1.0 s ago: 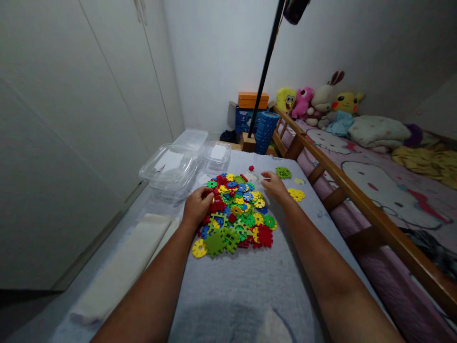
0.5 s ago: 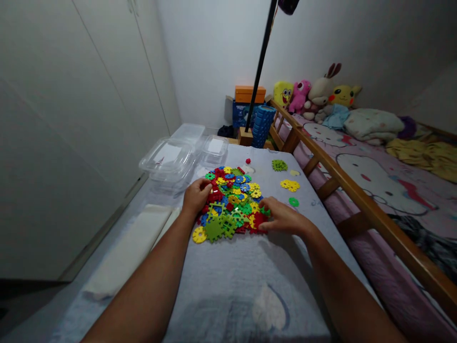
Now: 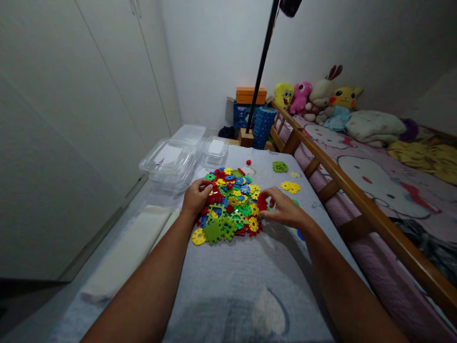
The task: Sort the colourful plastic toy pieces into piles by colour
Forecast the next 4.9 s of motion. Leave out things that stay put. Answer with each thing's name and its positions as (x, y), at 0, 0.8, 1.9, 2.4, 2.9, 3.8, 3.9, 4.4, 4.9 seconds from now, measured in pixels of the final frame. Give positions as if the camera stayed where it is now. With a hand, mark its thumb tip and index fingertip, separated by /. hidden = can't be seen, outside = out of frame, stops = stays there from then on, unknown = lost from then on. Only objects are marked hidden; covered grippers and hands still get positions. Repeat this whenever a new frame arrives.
large red gear: (262, 201) (252, 167) stops
short red stick piece: (241, 171) (241, 171) (242, 171) (259, 162) stops
olive green gear: (237, 173) (237, 173) (237, 173) (237, 173) (237, 173) (242, 174) (251, 167) (270, 166) (286, 165)
right hand: (261, 213)/(260, 201) (253, 169)/(253, 165) (245, 175)/(245, 176) (258, 167)/(258, 167) (258, 165)/(257, 164) (245, 173)/(245, 172) (255, 168)/(258, 167) unknown

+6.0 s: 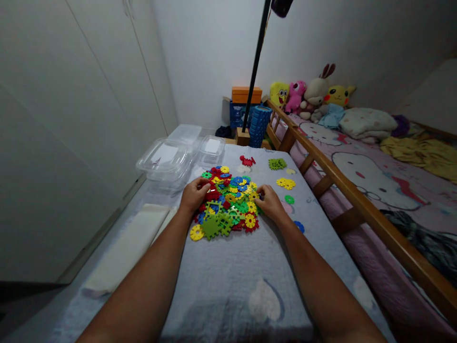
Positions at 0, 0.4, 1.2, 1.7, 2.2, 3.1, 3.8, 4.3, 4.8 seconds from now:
yellow snowflake disc: (254, 196) (258, 193) (292, 184) (292, 185) (292, 185) (292, 185) hidden hidden hidden
olive green toothed piece: hidden hidden hidden hidden (253, 193) (254, 193) (282, 167) stops
right hand: (257, 199)/(257, 195) (263, 193)/(263, 193) (296, 188)/(295, 186) (289, 205)/(287, 199) (295, 229)/(293, 223) (255, 195)/(256, 194) (283, 169)/(286, 168) (290, 165)/(289, 163) unknown

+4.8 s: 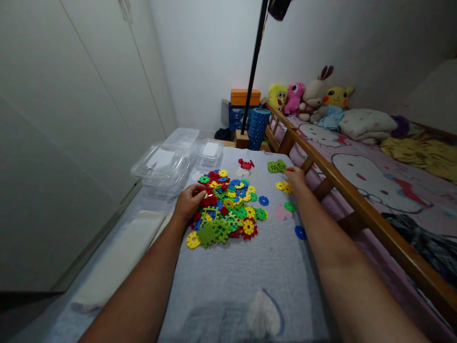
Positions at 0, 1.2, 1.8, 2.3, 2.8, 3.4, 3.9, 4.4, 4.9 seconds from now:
yellow snowflake disc: (251, 190) (241, 191) (283, 183) (285, 185) stops
blue snowflake disc: (264, 200) (264, 200) (264, 200) (264, 200) (265, 204) (308, 230) (310, 236) hidden hidden
green snowflake disc: (261, 213) (261, 213) (261, 213) (261, 213) (261, 213) (261, 213) (261, 213) (261, 213) (279, 204)

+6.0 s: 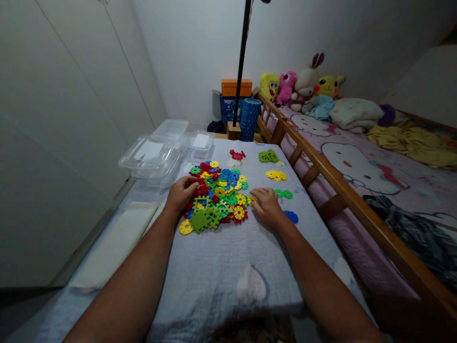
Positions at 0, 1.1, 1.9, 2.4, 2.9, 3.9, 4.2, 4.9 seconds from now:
yellow snowflake disc: (252, 200) (273, 174) (272, 173) (272, 173) (272, 173) hidden hidden hidden
yellow snowflake disc: hidden hidden (243, 180) (240, 178) (242, 176) (279, 170) (278, 173) (280, 175)
right hand: (253, 202)/(249, 194) (276, 174)/(273, 175) (257, 172)/(254, 171) (237, 180)/(233, 176) (242, 180)/(239, 173) (280, 171)/(279, 168) (280, 172)/(281, 166) (241, 180)/(234, 179)

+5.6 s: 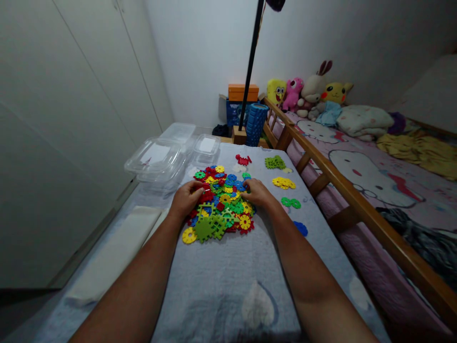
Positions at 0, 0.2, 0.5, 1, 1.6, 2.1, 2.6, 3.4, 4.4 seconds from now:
yellow snowflake disc: (243, 192) (244, 191) (246, 186) (282, 175) (282, 181) stops
green snowflake disc: hidden hidden hidden (250, 196) (250, 196) (250, 196) (248, 195) (289, 202) (289, 205)
right hand: (242, 194)/(242, 189) (243, 195)/(241, 188) (246, 190)/(246, 191) (285, 177)/(285, 173) (288, 183)/(285, 179) (253, 193)/(251, 192) (256, 195)/(256, 192) (289, 202)/(289, 201) (252, 182)/(245, 176)

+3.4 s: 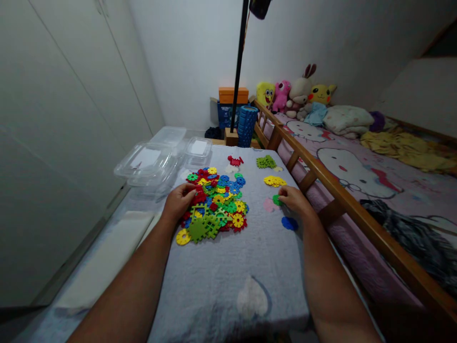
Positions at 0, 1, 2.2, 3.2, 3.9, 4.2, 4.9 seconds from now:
small red plastic piece: hidden (242, 179) (240, 164) (235, 161) stops
left hand: (197, 192)/(197, 190) (196, 191)/(196, 188) (196, 190)/(196, 187) (196, 190)/(196, 187) (191, 182)/(196, 187) (192, 183)/(196, 187) (194, 184)/(196, 188)
right hand: (280, 199)/(279, 198) (244, 182)/(238, 176) (240, 168)/(239, 167) (238, 171)/(237, 162) (220, 183)/(209, 177) (219, 180)/(212, 179) (221, 182)/(217, 176)

